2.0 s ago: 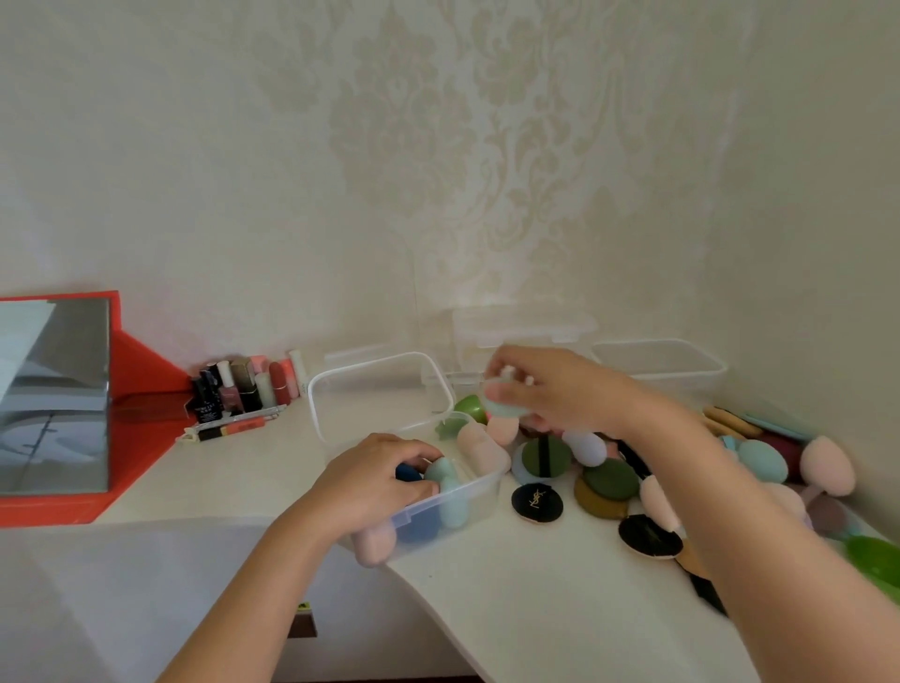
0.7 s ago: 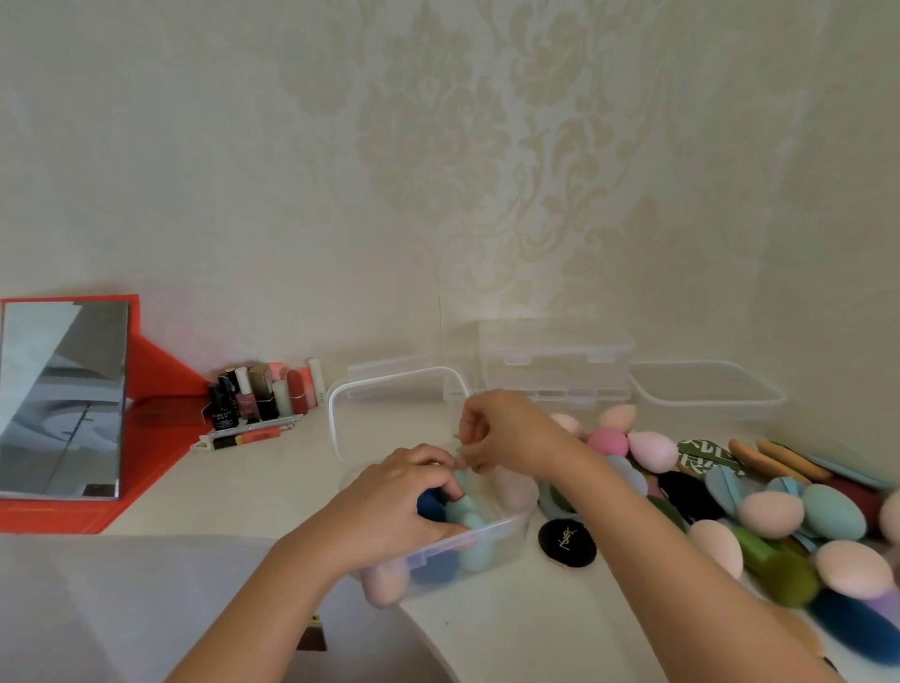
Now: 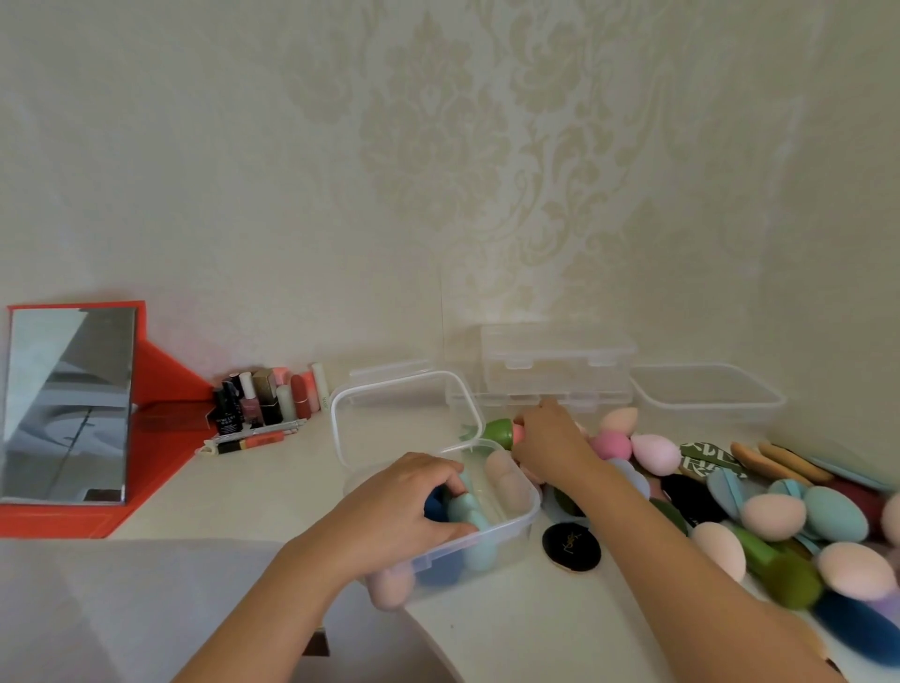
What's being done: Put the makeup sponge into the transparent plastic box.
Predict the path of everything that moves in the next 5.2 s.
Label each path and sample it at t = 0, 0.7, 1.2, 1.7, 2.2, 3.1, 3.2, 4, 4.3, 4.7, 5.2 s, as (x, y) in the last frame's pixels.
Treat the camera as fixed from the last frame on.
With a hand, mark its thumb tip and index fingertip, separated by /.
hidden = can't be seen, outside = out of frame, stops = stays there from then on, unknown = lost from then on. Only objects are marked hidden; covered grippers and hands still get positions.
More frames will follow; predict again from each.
coral pink makeup sponge: (517, 434) (495, 437) (474, 482) (468, 479) (474, 480) (484, 481) stops
rose pink makeup sponge: (610, 445) (610, 445) (610, 445) (610, 445) (610, 445) (602, 453) (598, 454) (516, 469) (515, 455) (507, 502) hidden
left hand: (479, 532)/(471, 500) (479, 522)/(487, 486) (481, 519)/(478, 492) (483, 517)/(477, 489) (485, 513)/(484, 474) (492, 548)/(498, 493) (492, 549)/(500, 495) (497, 542)/(502, 485) (500, 539)/(504, 489) (500, 538)/(499, 496) (495, 543)/(496, 514)
right hand: (521, 442)/(521, 425) (483, 441)/(474, 412) (492, 469)/(480, 467) (477, 458)/(473, 463) (488, 452)/(490, 465) (623, 433)/(641, 442) (606, 444)/(640, 437) (508, 470)/(499, 450) (511, 478)/(479, 445) (518, 513)/(495, 502) (496, 477)/(503, 492)

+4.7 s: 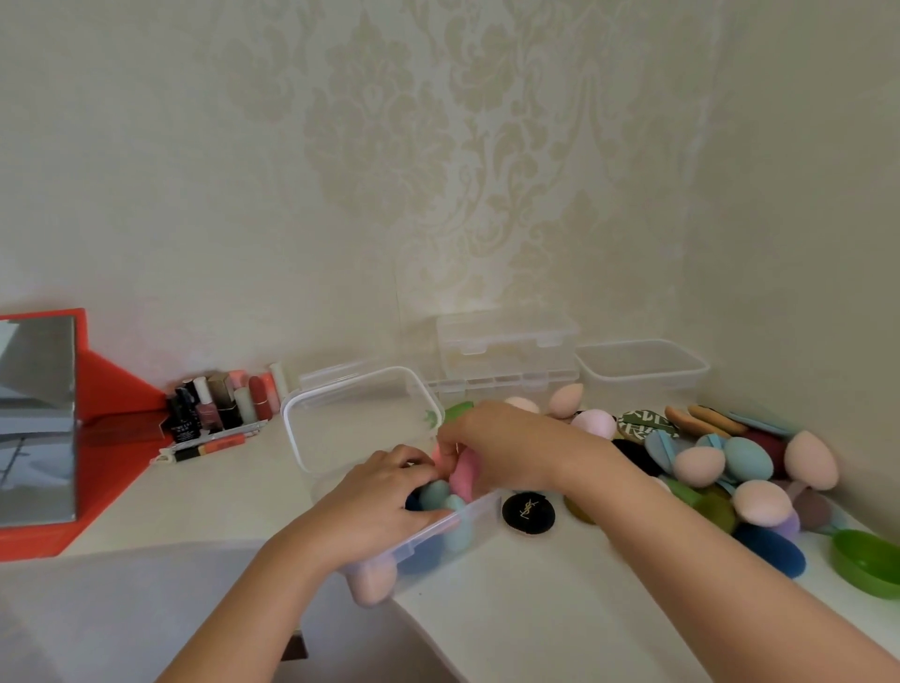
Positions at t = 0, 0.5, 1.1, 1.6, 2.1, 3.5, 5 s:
clear lidded plastic box with colorful sponges: (415, 524) (415, 524) (415, 524) (415, 524) (415, 524) (402, 515) (400, 513)
lavender gray makeup sponge: (573, 451) (573, 451) (573, 451) (574, 452) (526, 392) (436, 481) (669, 237)
left hand: (461, 508)/(459, 472) (456, 513)/(457, 488) (456, 520)/(473, 500) (456, 515)/(473, 496) (456, 514)/(473, 493) (438, 518)/(455, 512) (454, 512)/(451, 474)
right hand: (475, 483)/(454, 476) (455, 454)/(461, 466) (460, 469)/(464, 462) (548, 444)/(586, 423) (524, 393)/(506, 387) (463, 513)/(456, 500) (472, 483)/(461, 454)

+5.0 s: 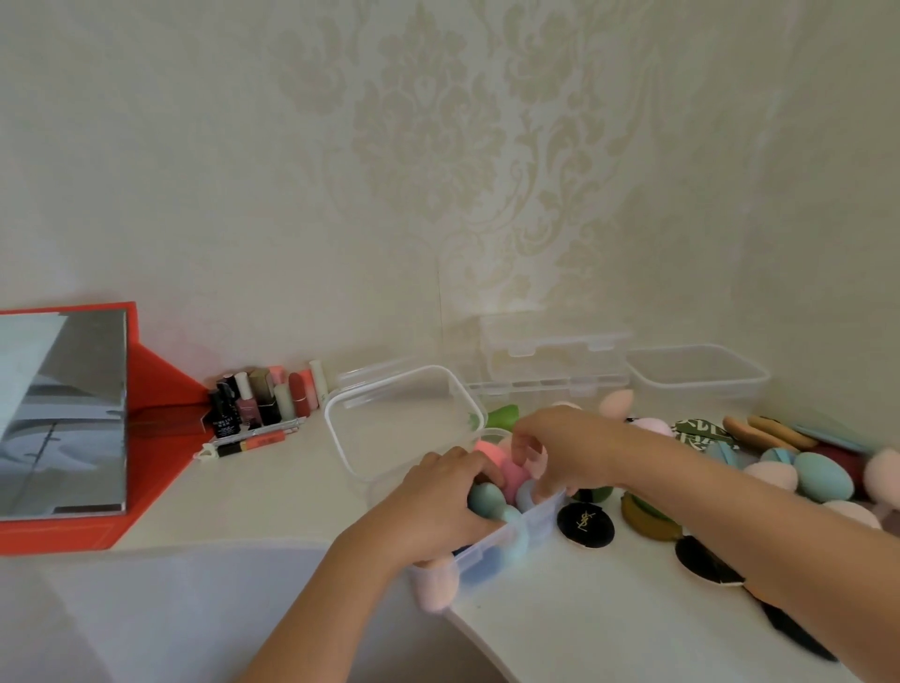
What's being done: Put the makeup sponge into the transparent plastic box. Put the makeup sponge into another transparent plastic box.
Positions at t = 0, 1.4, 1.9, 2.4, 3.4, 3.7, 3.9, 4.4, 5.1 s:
clear lidded plastic box with colorful sponges: (471, 524) (475, 510) (468, 512) (467, 503) (625, 293) (624, 288) (618, 280) (717, 255) (732, 324)
clear plastic box with hinged lid: (696, 380) (696, 380) (696, 380) (696, 380) (688, 374) (701, 354) (720, 342) outside outside
left hand: (513, 522)/(507, 481) (513, 564)/(454, 439) (471, 567)/(463, 438) (476, 563)/(449, 427) (619, 338)/(611, 258) (613, 311)/(607, 276) (593, 287)/(603, 260) (677, 286)/(683, 250) (709, 346)/(708, 324)
right hand: (528, 491)/(516, 461) (522, 560)/(508, 425) (511, 514)/(485, 455) (526, 499)/(502, 439) (697, 404)/(699, 376) (708, 375)/(719, 353) (741, 365)/(755, 340) outside outside

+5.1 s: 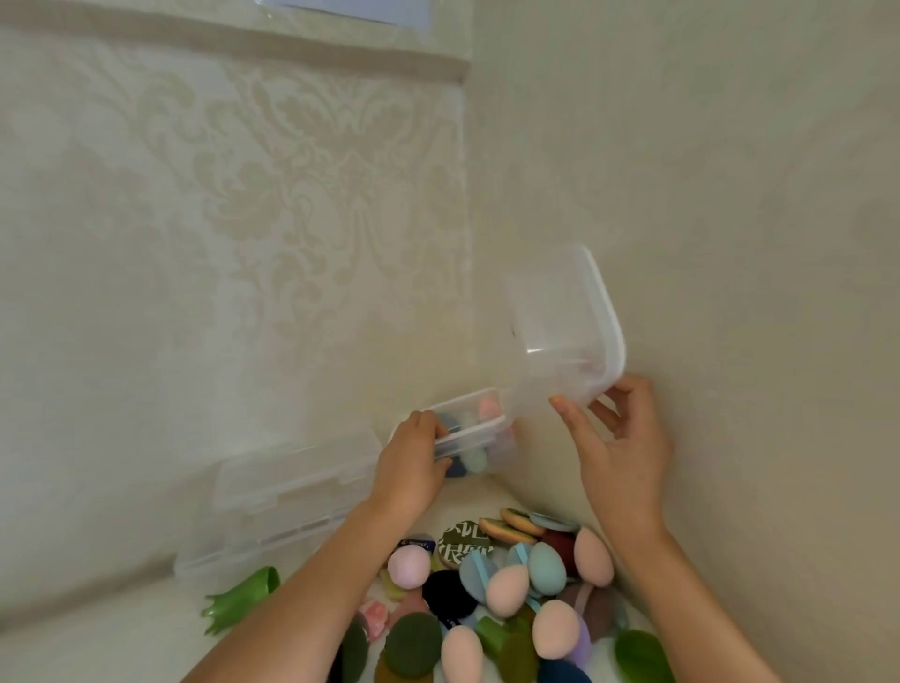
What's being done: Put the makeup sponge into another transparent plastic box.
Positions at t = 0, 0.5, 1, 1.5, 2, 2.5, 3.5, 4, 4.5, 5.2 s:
clear lidded plastic box with colorful sponges: (457, 437) (453, 475) (454, 480) (453, 492) stops
clear plastic box with hinged lid: (562, 327) (530, 362) (532, 371) (508, 390) (295, 500) (102, 623) outside outside outside outside
pale pink makeup sponge: (270, 674) (270, 674) (270, 674) (270, 674) (270, 674) (270, 674) (270, 674) (270, 674) (262, 679) (294, 626)
left hand: (447, 457)/(444, 436) (458, 487)/(460, 468) (464, 493)/(465, 479) (459, 470)/(432, 387) (322, 541)/(269, 435) (106, 671)/(115, 518) outside/(98, 645) outside outside outside
right hand: (555, 397)/(592, 380) (540, 425)/(568, 397) (538, 434)/(566, 408) (503, 448)/(524, 418) (344, 544)/(344, 483) (204, 612)/(195, 564) (115, 457)/(149, 461) (216, 509)/(247, 475) outside/(236, 632) (287, 623)/(289, 585)

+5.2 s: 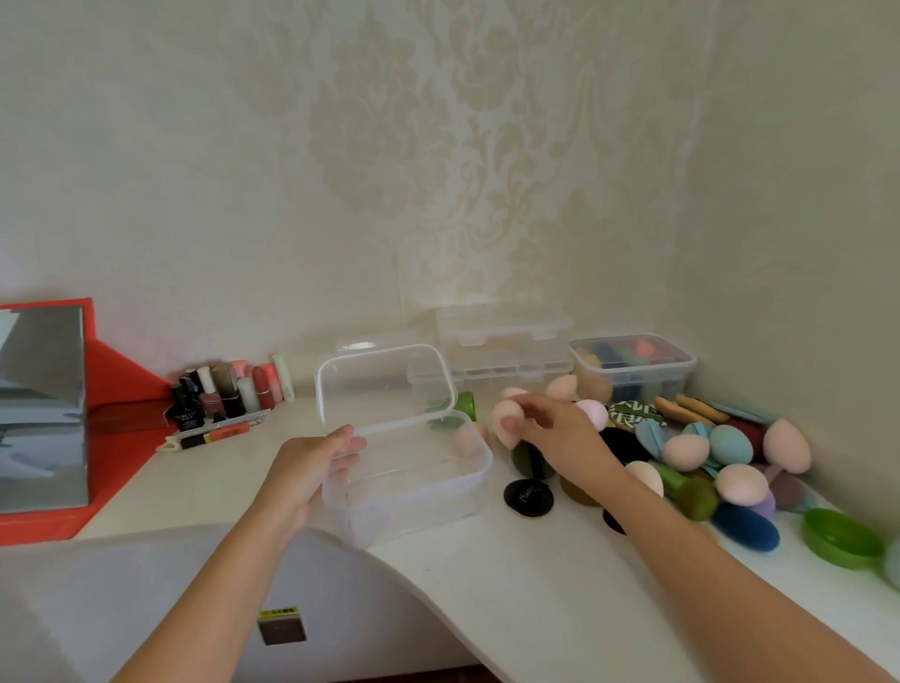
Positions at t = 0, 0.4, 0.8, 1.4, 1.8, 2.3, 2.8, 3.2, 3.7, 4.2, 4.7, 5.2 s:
clear plastic box with hinged lid: (408, 475) (410, 472) (425, 482) stops
pale pink makeup sponge: (508, 423) (475, 385) (374, 477) (371, 517) (378, 505) stops
peach teardrop makeup sponge: (496, 433) (496, 433) (496, 433) (496, 433) (496, 433) (496, 433) (502, 406) (410, 457) (387, 467) (387, 476) hidden hidden
left hand: (353, 429)/(365, 441) (346, 444)/(367, 440) (334, 447)/(336, 449) (339, 443)/(344, 438) (359, 442)/(371, 454) (389, 468)/(416, 475) (418, 528)/(407, 499) (421, 531)/(395, 498) (422, 521)/(402, 503) (418, 518)/(390, 499) (419, 515)/(381, 501) (421, 515)/(382, 500)
right hand: (504, 418)/(501, 398) (467, 383)/(468, 357) (370, 492)/(355, 467) (364, 503)/(355, 487) (387, 514)/(373, 482) (501, 413)/(492, 403) (494, 409)/(500, 393) (410, 473)/(392, 438) (387, 475)/(376, 460) (385, 484)/(374, 485) (478, 376)/(464, 378) (490, 430)/(491, 415)

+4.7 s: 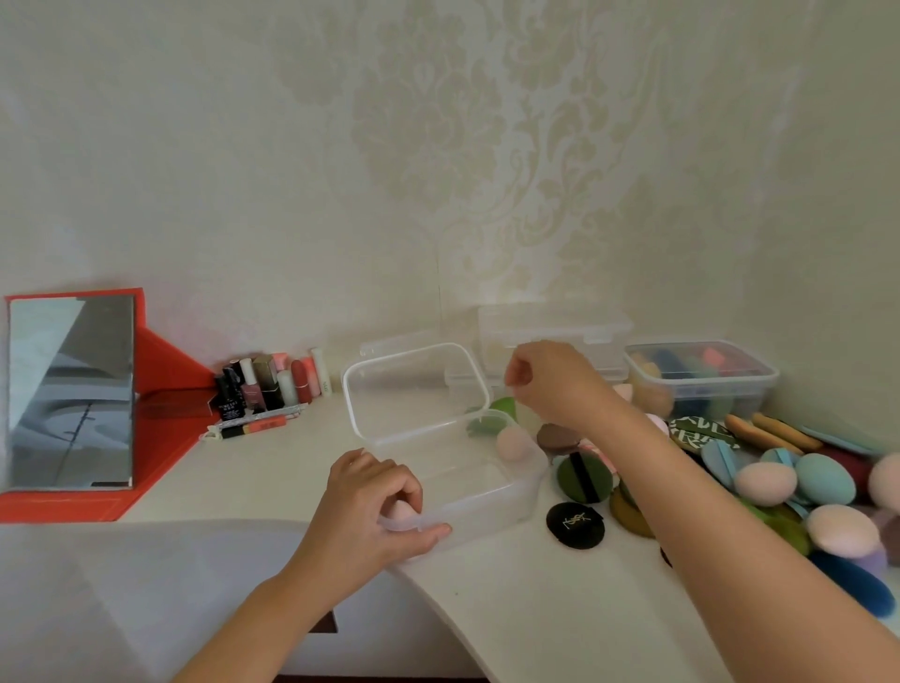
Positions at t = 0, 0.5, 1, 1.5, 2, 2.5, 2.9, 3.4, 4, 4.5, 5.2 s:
peach makeup sponge: (513, 444) (521, 434) (430, 456) (413, 465) hidden hidden hidden hidden hidden hidden hidden
peach egg-shaped makeup sponge: (562, 411) (562, 411) (562, 411) (562, 411) (562, 411) (562, 411) (562, 411) (562, 411) (518, 369) (460, 492) (463, 517)
left hand: (450, 532)/(410, 512) (452, 532)/(411, 511) (449, 535)/(414, 511) (448, 539)/(416, 513) (451, 539)/(419, 503) (446, 541)/(418, 511) (453, 542)/(421, 519) (463, 537)/(433, 518) (427, 486)/(435, 509) (420, 493)/(446, 493) (413, 476)/(422, 492)
right hand: (521, 381)/(505, 383) (531, 441)/(533, 424) (432, 462)/(430, 439) (421, 463)/(427, 454) (414, 481)/(398, 473) (415, 500)/(389, 470) (421, 517)/(400, 506) (542, 359)/(538, 363) (508, 386)/(506, 355) (470, 487)/(438, 487) (431, 498)/(429, 488)

